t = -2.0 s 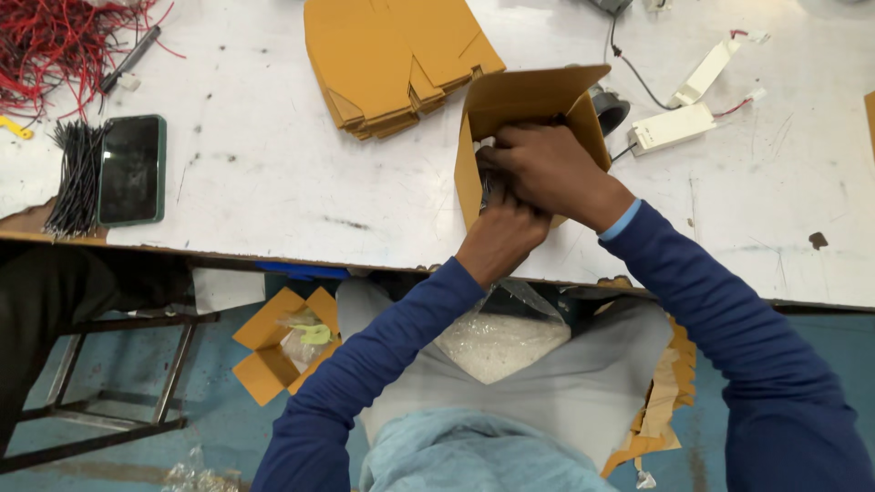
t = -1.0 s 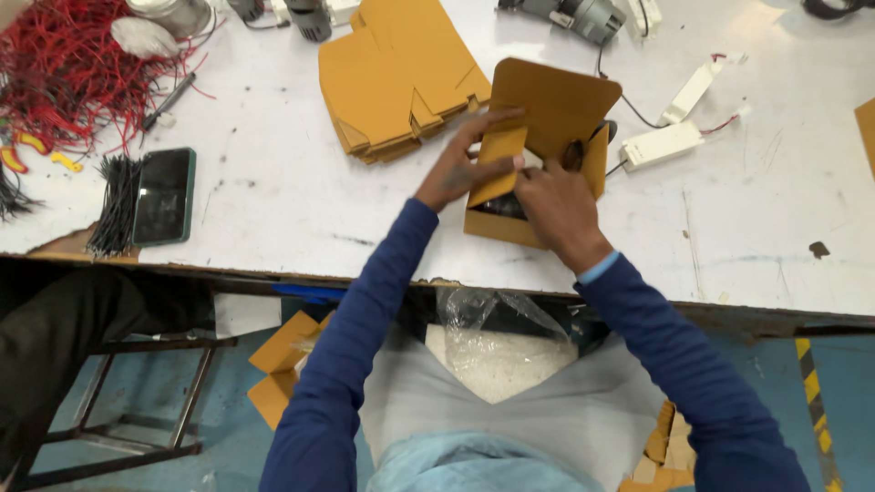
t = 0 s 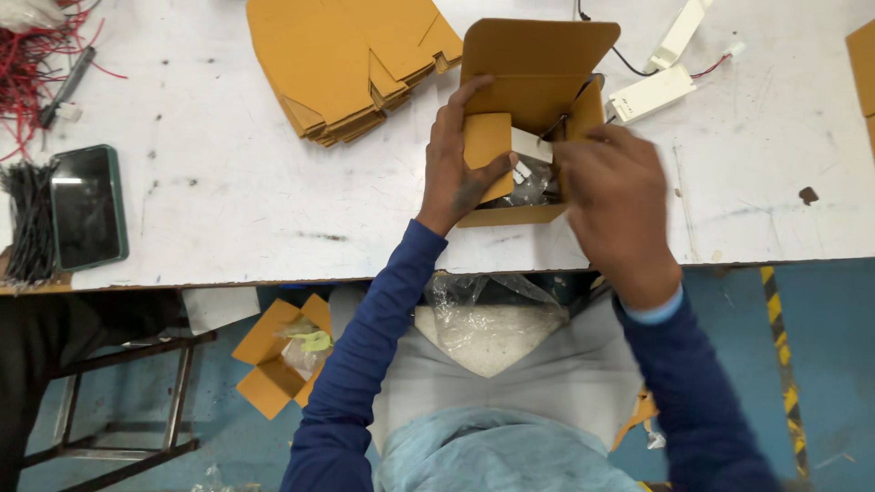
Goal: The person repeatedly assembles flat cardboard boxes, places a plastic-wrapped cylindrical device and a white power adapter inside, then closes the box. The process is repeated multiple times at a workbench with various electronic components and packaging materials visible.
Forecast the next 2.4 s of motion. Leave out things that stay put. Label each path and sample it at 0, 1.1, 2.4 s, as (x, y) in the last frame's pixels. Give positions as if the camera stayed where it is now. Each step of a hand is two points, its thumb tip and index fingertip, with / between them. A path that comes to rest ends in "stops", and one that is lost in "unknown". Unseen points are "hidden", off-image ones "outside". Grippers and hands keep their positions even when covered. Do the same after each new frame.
brown cardboard box: (530, 134) (513, 172) (519, 173)
left hand: (513, 159)/(485, 82) (498, 217)/(508, 179) (509, 228)/(504, 195)
right hand: (571, 171)/(563, 144) (548, 196)/(560, 170) (524, 195)/(560, 163)

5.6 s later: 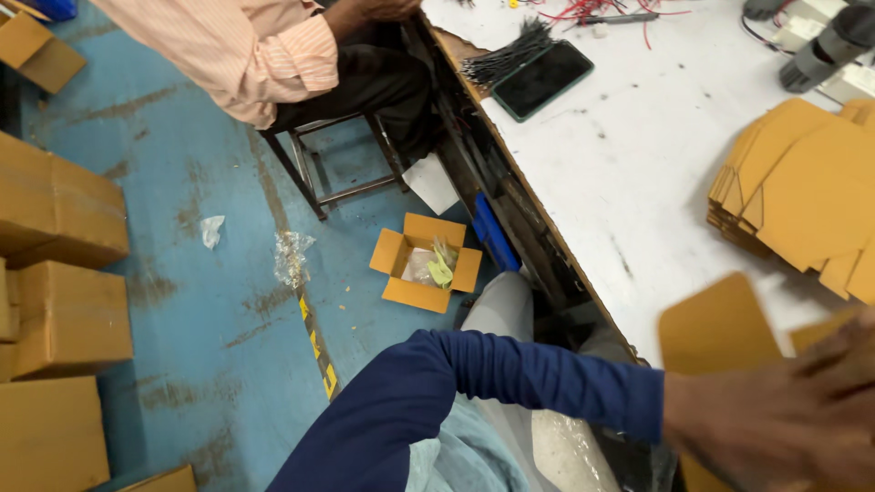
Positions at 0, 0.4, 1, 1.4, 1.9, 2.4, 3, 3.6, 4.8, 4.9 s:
brown cardboard box: (745, 362) (812, 432) outside (639, 456) (615, 470) (580, 478) (589, 480) (870, 377) (788, 386) (789, 389)
left hand: outside (786, 390)/(771, 249) (656, 432)/(716, 358) (601, 415)/(624, 359) (579, 448)/(619, 433) (549, 458)/(573, 442) (550, 480)/(619, 458) (679, 310)/(687, 293) (703, 428)/(742, 291) (700, 432)/(744, 293)

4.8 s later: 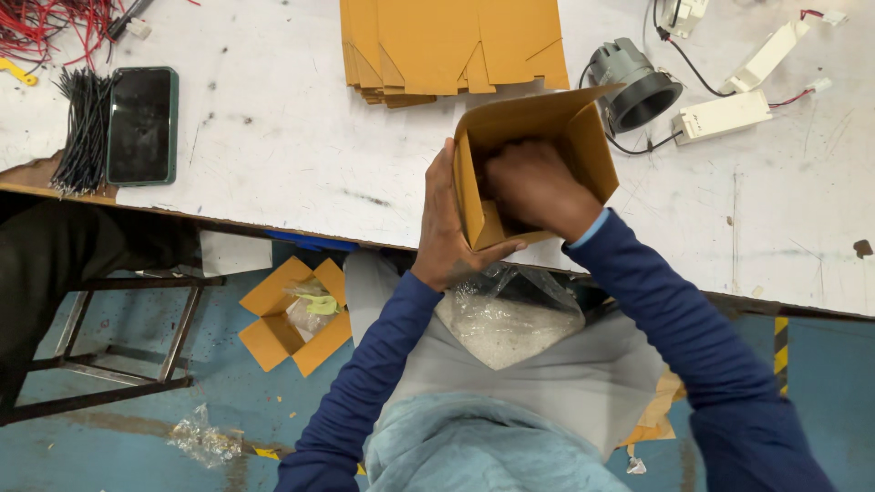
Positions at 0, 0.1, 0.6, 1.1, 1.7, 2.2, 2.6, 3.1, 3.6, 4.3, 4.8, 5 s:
brown cardboard box: (530, 171) (533, 172) (523, 166) (406, 113) (411, 101) stops
grey cylindrical lamp: (634, 85) (634, 85) (634, 85) (620, 74) (569, 181) (569, 188) (571, 185) (576, 181) (587, 172) stops
small clear plastic bag: hidden hidden hidden hidden hidden hidden hidden hidden (552, 326) (536, 281) (500, 312) (543, 319)
left hand: (526, 248)/(443, 142) (527, 251)/(446, 143) (516, 241)/(441, 143) (430, 183)/(313, 129) (442, 246)/(401, 230) (544, 227)/(526, 171) unknown
right hand: (500, 193)/(504, 187) (497, 191)/(497, 184) (495, 200)/(481, 185) (594, 107)/(658, 49) (590, 203)/(539, 177) (567, 406)/(548, 381) (553, 393)/(541, 385) (502, 292)/(505, 291) (580, 354)/(591, 336) (747, 293)/(781, 282) (842, 373)/(835, 355) (560, 274)/(537, 248)

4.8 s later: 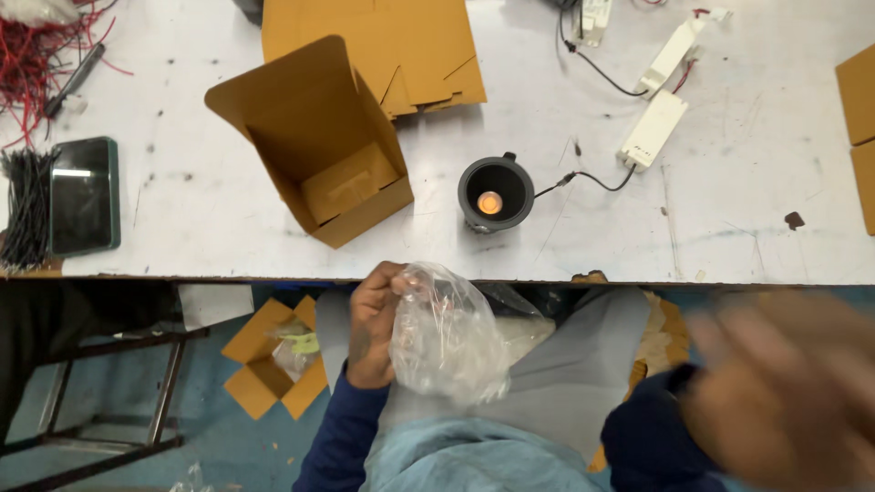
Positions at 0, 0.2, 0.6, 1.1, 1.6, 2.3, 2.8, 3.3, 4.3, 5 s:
grey cylindrical lamp: (495, 194) (495, 194) (495, 194) (495, 194) (495, 194) (502, 259) (503, 238) (472, 273) (327, 136) (330, 170)
white power adapter: (654, 128) (654, 128) (654, 128) (654, 128) (654, 128) (654, 128) (654, 128) (654, 128) (410, 280) (616, 256)
small clear plastic bag: (448, 335) (493, 335) (496, 341) (514, 256) (504, 177) (519, 259) (517, 245) (476, 269) (348, 118) (346, 160)
left hand: (413, 288)/(417, 285) (464, 270)/(470, 271) (454, 258)/(465, 262) (474, 200)/(468, 201) (464, 149)/(468, 160) (466, 184)/(459, 195) (478, 162)/(478, 161) (499, 295)/(487, 213) (352, 147)/(359, 137) (359, 183)/(347, 161)
right hand: (712, 361)/(706, 345) (503, 289)/(481, 267) (514, 290)/(501, 289) (540, 195)/(546, 200) (528, 149)/(527, 147) (524, 180)/(529, 180) (564, 169)/(560, 166) (490, 214)/(507, 211) (393, 301)/(425, 271) (586, 276)/(639, 232)

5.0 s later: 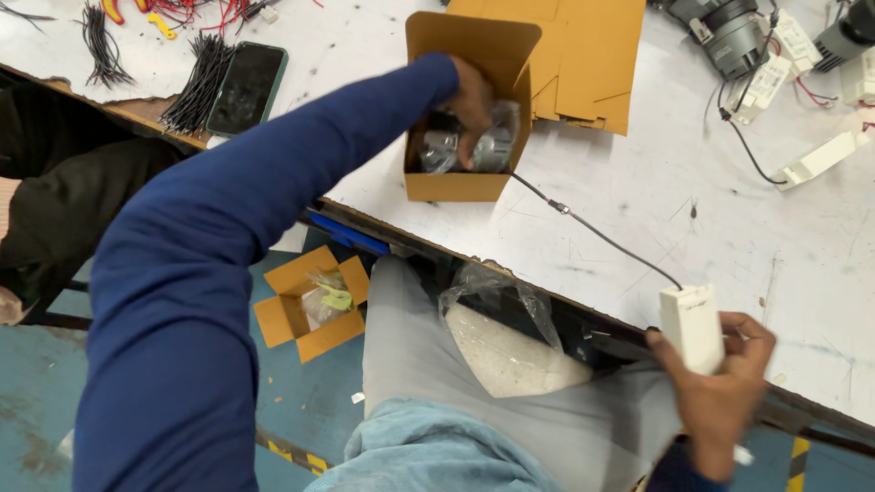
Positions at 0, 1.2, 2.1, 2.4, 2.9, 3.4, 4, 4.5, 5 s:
brown cardboard box: (465, 120) (465, 120) (465, 120) (465, 120) (483, 131) (487, 125) (498, 139) (499, 133) (496, 129)
grey cylindrical lamp: (468, 145) hidden (452, 187) (445, 189) (443, 171) (451, 174) (464, 179) (460, 168) hidden
white power adapter: (693, 329) hidden hidden hidden hidden hidden (464, 134) (479, 132) (479, 132)
small clear plastic bag: (468, 145) hidden (448, 183) (444, 184) (451, 167) (457, 170) (466, 175) (459, 162) hidden
left hand: (472, 169)/(464, 146) (504, 204)/(510, 189) (507, 223)/(513, 219) (514, 230)/(508, 224) (503, 206)/(506, 192) (511, 192)/(501, 194) (450, 151)/(444, 110) (487, 228)/(431, 117) (490, 225)/(434, 116)
right hand: (655, 337)/(727, 315) (446, 129)/(436, 106) (472, 163)/(459, 155) (450, 162)/(452, 163) (450, 153)/(451, 148) (452, 158)/(464, 126) (469, 164)/(465, 150) (451, 208)/(481, 183) (453, 200)/(467, 185)

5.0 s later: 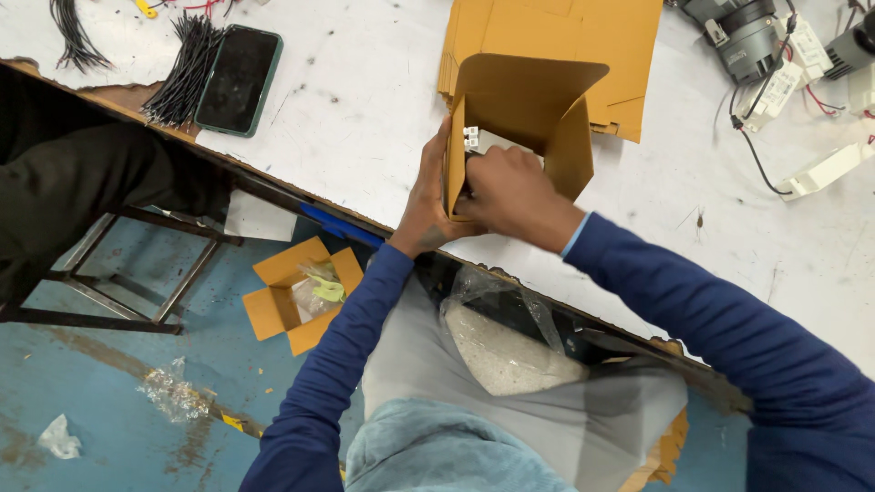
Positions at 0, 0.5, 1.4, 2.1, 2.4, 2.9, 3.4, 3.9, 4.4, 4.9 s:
brown cardboard box: (520, 144) (521, 139) (523, 147) (529, 152) (527, 152) (527, 149) (528, 151) (524, 156) (529, 158) (528, 162)
grey cylindrical lamp: hidden hidden (478, 183) (483, 192) (496, 199) stops
white power adapter: (503, 144) (503, 144) (503, 144) (503, 144) (511, 143) (522, 150) (532, 157) stops
small clear plastic bag: hidden hidden (478, 183) (483, 192) (496, 199) stops
left hand: (497, 228)/(443, 116) (503, 227)/(447, 119) (506, 235)/(449, 124) (502, 236)/(452, 122) (500, 236)/(446, 124) (500, 240)/(456, 126) (502, 233)/(454, 121) (498, 153)/(491, 129) (502, 159)/(495, 128) (511, 163)/(458, 69)
right hand: (461, 203)/(475, 188) (477, 187)/(488, 177) (493, 200)/(490, 194) (492, 213)/(479, 201) (496, 167)/(493, 143) (487, 173)/(479, 159) (503, 133)/(504, 122) (516, 162)/(519, 150) (545, 190)/(590, 152) (551, 187)/(565, 178)

